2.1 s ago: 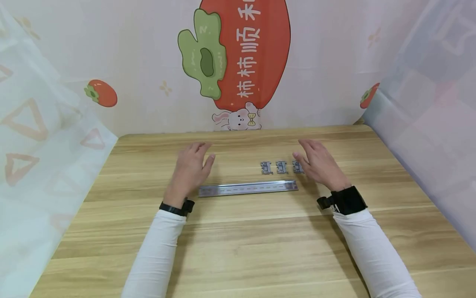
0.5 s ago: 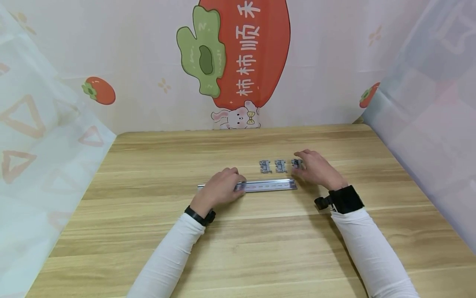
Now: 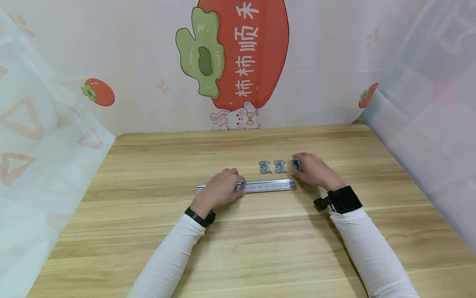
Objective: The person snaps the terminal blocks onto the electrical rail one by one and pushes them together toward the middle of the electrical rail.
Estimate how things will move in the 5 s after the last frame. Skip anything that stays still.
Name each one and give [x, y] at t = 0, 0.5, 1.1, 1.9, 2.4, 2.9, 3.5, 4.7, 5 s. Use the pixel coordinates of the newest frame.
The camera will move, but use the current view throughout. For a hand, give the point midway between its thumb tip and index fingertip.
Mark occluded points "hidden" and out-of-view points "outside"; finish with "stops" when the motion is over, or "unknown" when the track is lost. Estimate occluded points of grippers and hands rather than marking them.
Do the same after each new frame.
small gray terminal block: [296, 166] [296, 166] [296, 167] [286, 162] [273, 165] [269, 165] [267, 166] [262, 168] [261, 170]
right hand: [290, 165] [289, 167] [291, 167] [279, 163] [265, 169] [262, 169] [262, 169] [259, 170] [257, 172]

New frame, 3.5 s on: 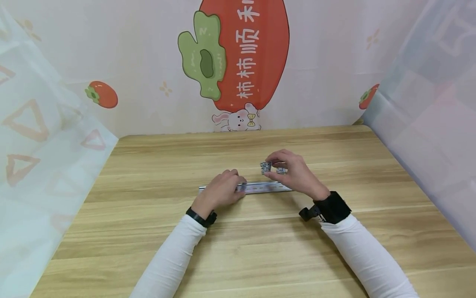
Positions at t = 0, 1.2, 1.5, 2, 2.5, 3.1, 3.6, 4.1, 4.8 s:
small gray terminal block: [268, 166] [263, 169] [262, 171] [257, 175] [253, 176] [250, 179] [249, 181] stops
right hand: [263, 170] [260, 171] [258, 173] [253, 176] [249, 178] [246, 181] [246, 182] stops

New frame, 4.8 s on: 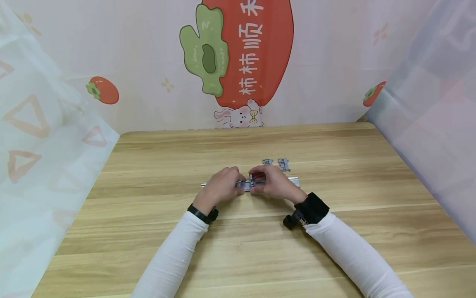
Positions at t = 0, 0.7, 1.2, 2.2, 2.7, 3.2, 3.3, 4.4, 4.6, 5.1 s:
right hand: [247, 183] [247, 183] [246, 183] [246, 183] [247, 183] [257, 173] [260, 171] [280, 164] stops

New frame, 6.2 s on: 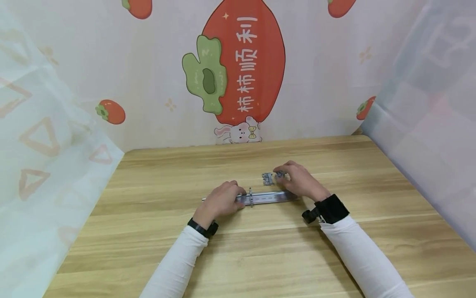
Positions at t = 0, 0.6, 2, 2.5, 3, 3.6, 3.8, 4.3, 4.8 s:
small gray terminal block: [280, 175] [272, 177] [257, 188] [256, 191] [256, 193] stops
right hand: [273, 176] [267, 179] [252, 190] [251, 192] [252, 194] stops

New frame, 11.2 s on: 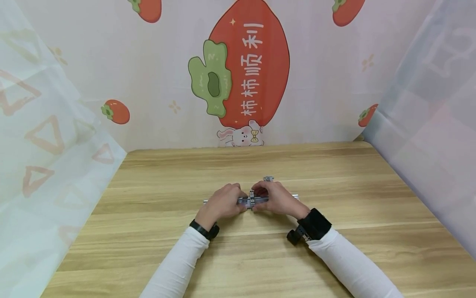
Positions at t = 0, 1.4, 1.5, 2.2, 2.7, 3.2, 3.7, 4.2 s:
right hand: [250, 200] [262, 191] [264, 189] [270, 185] [267, 187] stops

